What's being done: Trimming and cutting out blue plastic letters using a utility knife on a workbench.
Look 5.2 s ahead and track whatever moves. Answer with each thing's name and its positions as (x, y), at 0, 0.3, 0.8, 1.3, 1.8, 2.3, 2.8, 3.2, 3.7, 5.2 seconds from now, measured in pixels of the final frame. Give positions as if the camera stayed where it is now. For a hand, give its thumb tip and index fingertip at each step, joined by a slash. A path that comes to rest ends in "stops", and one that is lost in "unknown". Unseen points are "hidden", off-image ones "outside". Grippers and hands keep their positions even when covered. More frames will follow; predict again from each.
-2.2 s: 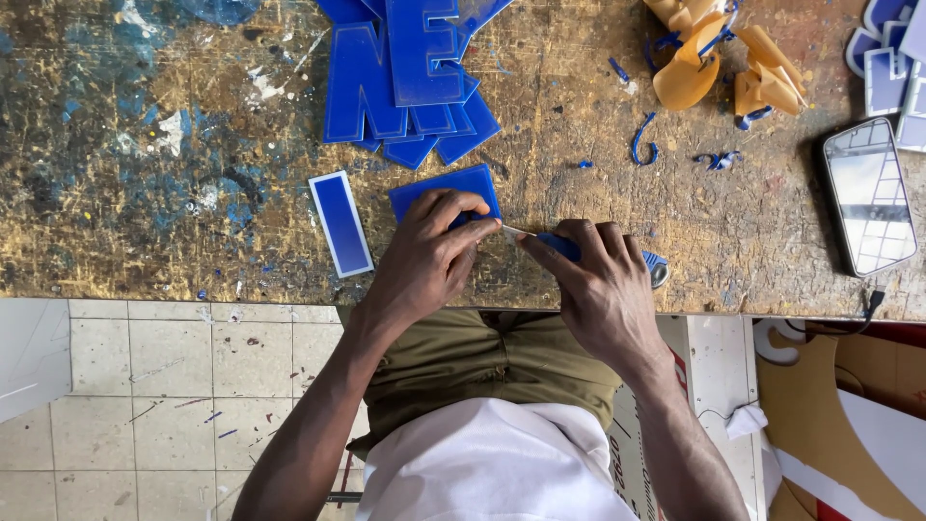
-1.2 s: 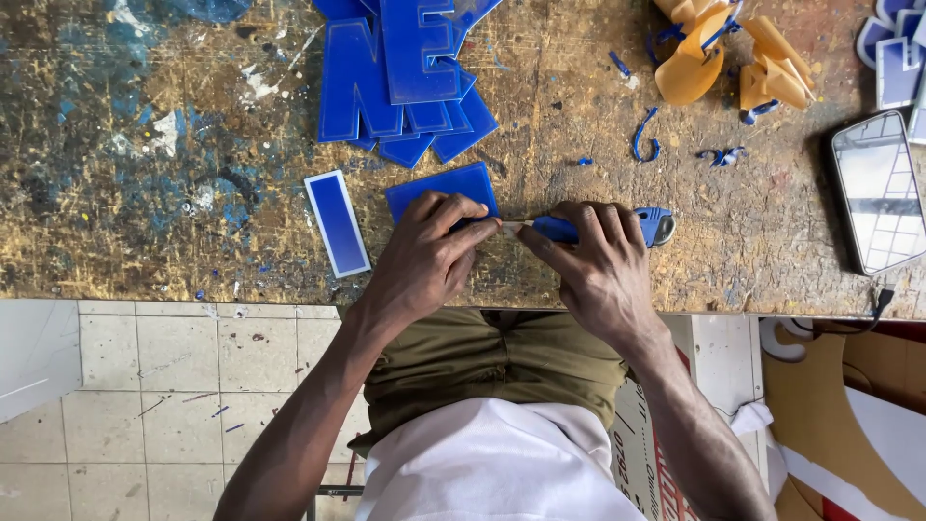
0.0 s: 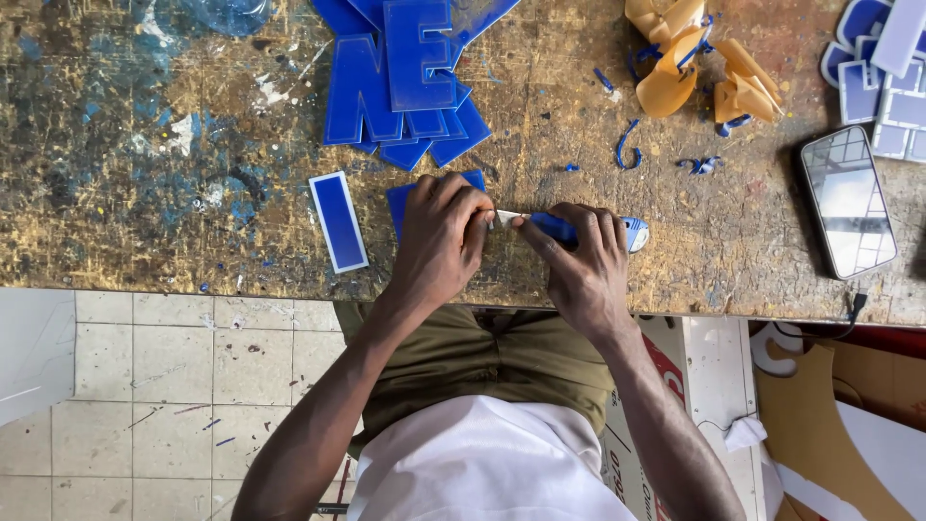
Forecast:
blue utility knife: (576, 229) (574, 231) (570, 230) (566, 229) (568, 227) (572, 226) (569, 223) (562, 211) (552, 218) (513, 246)
blue plastic letter E: (437, 207) (439, 213) (443, 219) (440, 218) (440, 217) (440, 216) (440, 217) (438, 217) (447, 232) (437, 228)
thin blue film strip: hidden hidden (456, 194) hidden hidden hidden hidden hidden hidden (398, 209)
left hand: (487, 214)/(490, 218) (469, 201)/(478, 209) (437, 185)/(443, 190) (454, 200)/(479, 191) (463, 211)/(490, 194) (465, 214)/(493, 197) (463, 215)/(494, 197) (456, 209)/(487, 196) (455, 206)/(478, 187) (372, 202)/(369, 197)
right hand: (561, 238)/(519, 222) (554, 241)/(515, 225) (550, 241)/(511, 226) (547, 236)/(509, 211) (552, 237)/(507, 208) (551, 238)/(509, 210) (550, 239)/(506, 203) (541, 225)/(503, 206) (533, 230)/(499, 218) (477, 246)/(456, 216)

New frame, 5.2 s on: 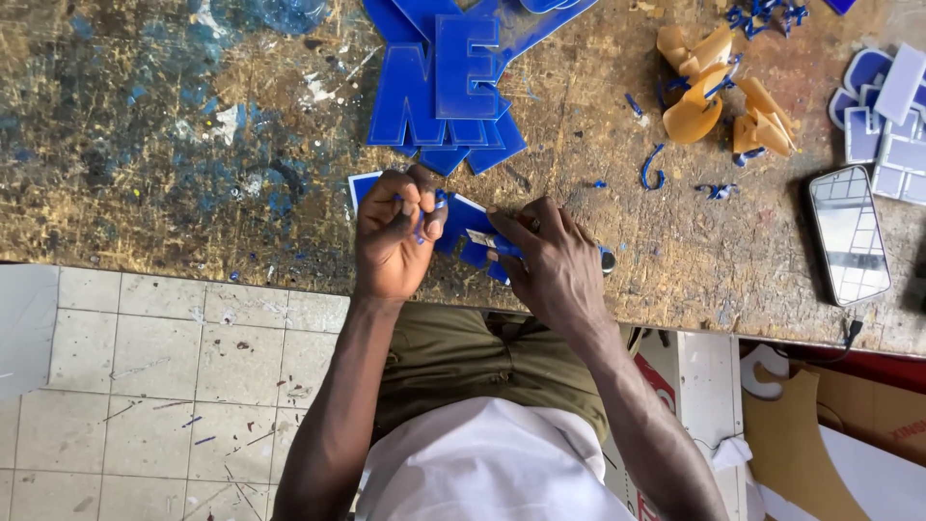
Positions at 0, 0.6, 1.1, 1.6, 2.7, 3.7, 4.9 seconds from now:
blue utility knife: (543, 253) (600, 254) (707, 257) (697, 245) (584, 258) (586, 257) (605, 231)
blue plastic letter E: (469, 232) (507, 231) (507, 231) (509, 214) (484, 228) (484, 227) (481, 218)
thin blue film strip: (428, 211) (538, 200) (633, 189) (605, 187) stops
left hand: (417, 202)/(414, 197) (510, 204)/(524, 193) (642, 177)/(667, 188) (615, 218)/(589, 201) (513, 242)/(522, 214) (513, 242)/(526, 210) (496, 246)/(523, 222)
right hand: (507, 252)/(490, 221) (561, 249)/(574, 223) (678, 235)/(704, 219) (666, 248)/(688, 220) (567, 266)/(551, 231) (568, 266)/(550, 229) (579, 243)/(553, 224)

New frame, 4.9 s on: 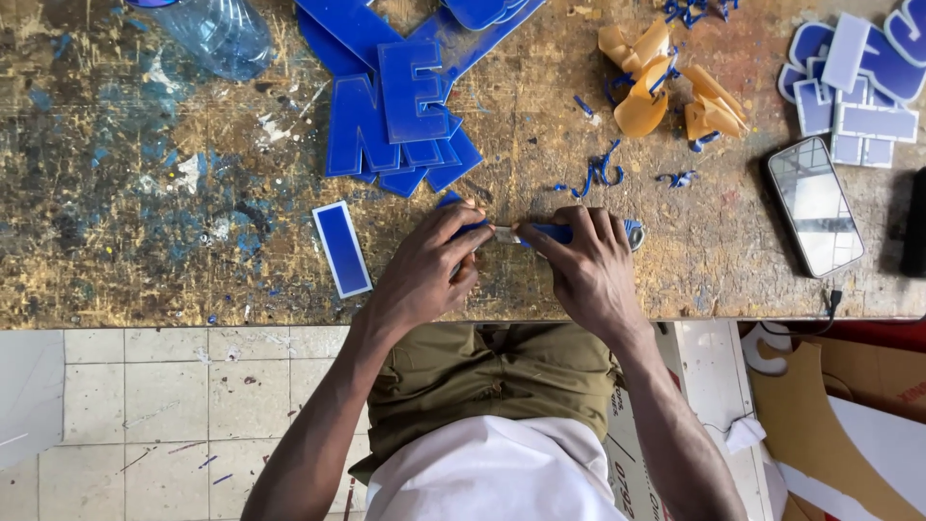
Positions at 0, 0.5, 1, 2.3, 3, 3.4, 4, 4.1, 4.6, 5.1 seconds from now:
blue utility knife: (570, 234) (574, 237) (573, 233) (568, 242) (573, 262) (541, 281) (537, 292) (542, 291) (613, 282) (583, 269)
blue plastic letter E: (453, 233) (457, 238) (456, 237) (462, 255) (467, 268) (455, 277) (455, 278) (458, 278) (472, 272) (477, 270)
left hand: (467, 260)/(491, 233) (464, 260)/(495, 228) (467, 259)/(496, 230) (476, 262)/(495, 250) (479, 227)/(483, 229) (454, 214)/(455, 216) (512, 188)/(501, 197) (534, 173)/(532, 179) (608, 143)/(616, 150) (517, 282)/(481, 256)
right hand: (547, 249)/(519, 233) (553, 254)/(526, 239) (560, 257)/(524, 240) (550, 259)/(519, 245) (562, 276)/(527, 262) (531, 298)/(480, 300) (532, 308)/(475, 290) (530, 306)/(480, 287) (579, 292)/(559, 257) (568, 278)/(553, 248)

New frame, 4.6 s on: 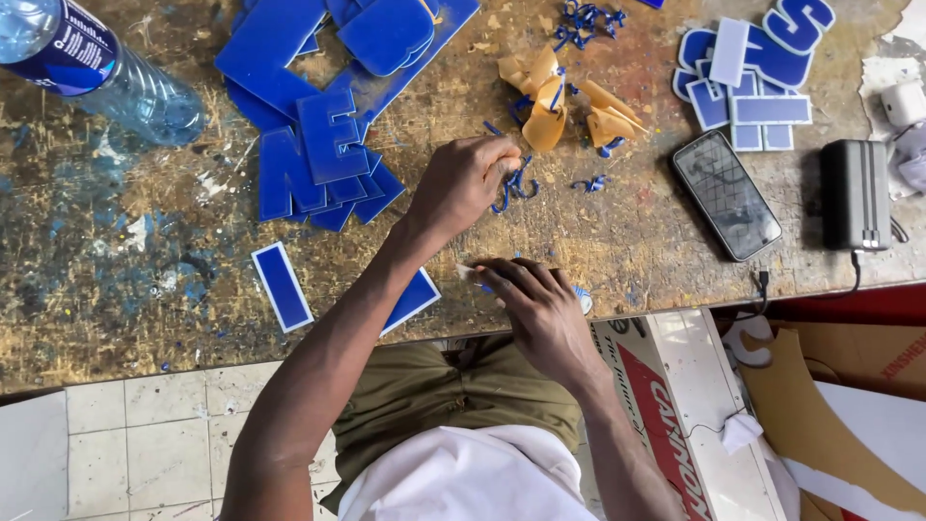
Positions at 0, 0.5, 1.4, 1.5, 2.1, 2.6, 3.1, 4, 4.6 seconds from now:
blue utility knife: (531, 287) (501, 278) (491, 275) (491, 277) (490, 277) (489, 276) (483, 275) (480, 270) (477, 270)
blue plastic letter E: (396, 292) (402, 290) (362, 269) stops
left hand: (510, 160)/(520, 165) (445, 297)/(409, 277) (399, 301)/(406, 279) (399, 301)/(405, 283) (401, 303)/(415, 283) (400, 300)/(415, 284) (399, 299)/(413, 283) (398, 300)/(410, 271) (398, 299)/(406, 263)
right hand: (503, 299)/(476, 269) (488, 288)/(470, 261) (477, 298)/(440, 288) (477, 298)/(438, 287) (476, 299)/(435, 287) (479, 300)/(433, 285) (470, 293)/(428, 285) (467, 285)/(424, 277) (465, 287)/(425, 275)

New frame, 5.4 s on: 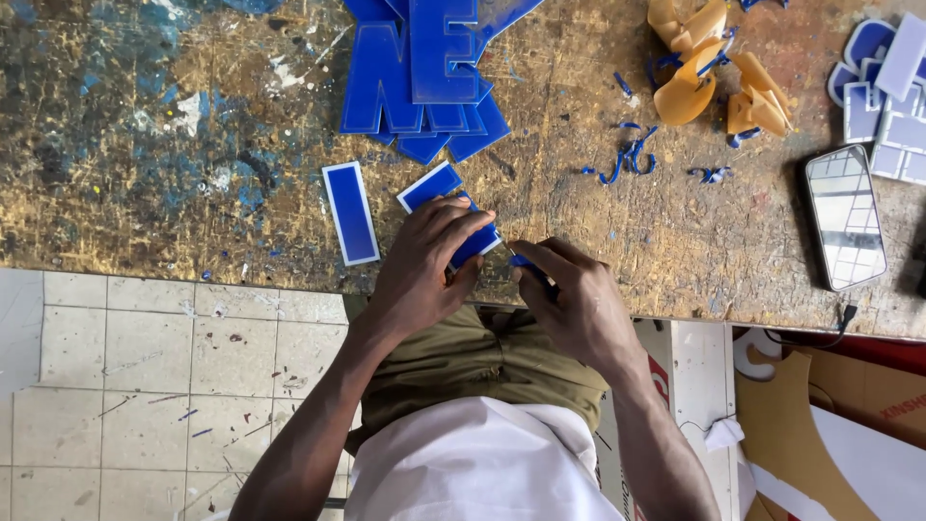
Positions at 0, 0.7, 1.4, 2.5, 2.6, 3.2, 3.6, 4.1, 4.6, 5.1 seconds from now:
blue utility knife: (543, 276) (540, 274) (539, 273) (547, 279) (561, 262) (575, 246) (572, 230) (568, 220) (581, 232) (634, 250)
left hand: (475, 256)/(492, 215) (477, 254)/(493, 214) (477, 253)/(493, 215) (476, 257)/(491, 222) (474, 254)/(490, 221) (476, 255)/(491, 231) (473, 254)/(490, 231) (470, 254)/(492, 208) (485, 247)/(489, 222) (491, 245)/(496, 236)
right hand: (526, 276)/(505, 249) (522, 270)/(505, 244) (525, 268)/(504, 240) (536, 277)/(507, 250) (544, 265)/(511, 249) (541, 258)/(515, 247) (546, 249)/(516, 241) (543, 235)/(512, 221) (555, 248)/(527, 234) (624, 234)/(585, 212)

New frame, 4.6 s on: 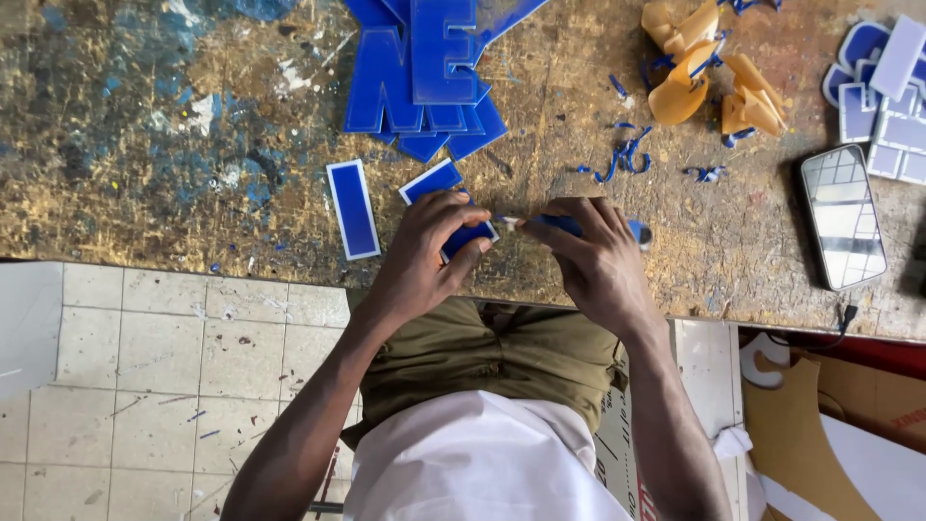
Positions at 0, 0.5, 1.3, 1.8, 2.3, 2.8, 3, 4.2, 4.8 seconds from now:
blue utility knife: (579, 229) (631, 248) (645, 246) (678, 242) (677, 245) (678, 251) (684, 249) (698, 244) (616, 296)
blue plastic letter E: (449, 210) (450, 210) (442, 207) (442, 207) (442, 207) (442, 207) (442, 207) (458, 210) (521, 224)
left hand: (485, 242)/(489, 218) (491, 241)/(496, 233) (568, 202)/(576, 200) (620, 197)/(626, 187) (595, 208)/(615, 192) (587, 210)/(612, 189) (584, 178)/(600, 170) (504, 249)/(493, 221) (512, 278)/(544, 257)
right hand: (554, 245)/(526, 231) (621, 232)/(583, 210) (615, 243)/(605, 219) (631, 233)/(631, 212) (636, 237)/(633, 221) (638, 242)/(631, 230) (647, 238)/(641, 223) (668, 236)/(664, 202) (582, 306)/(560, 287)

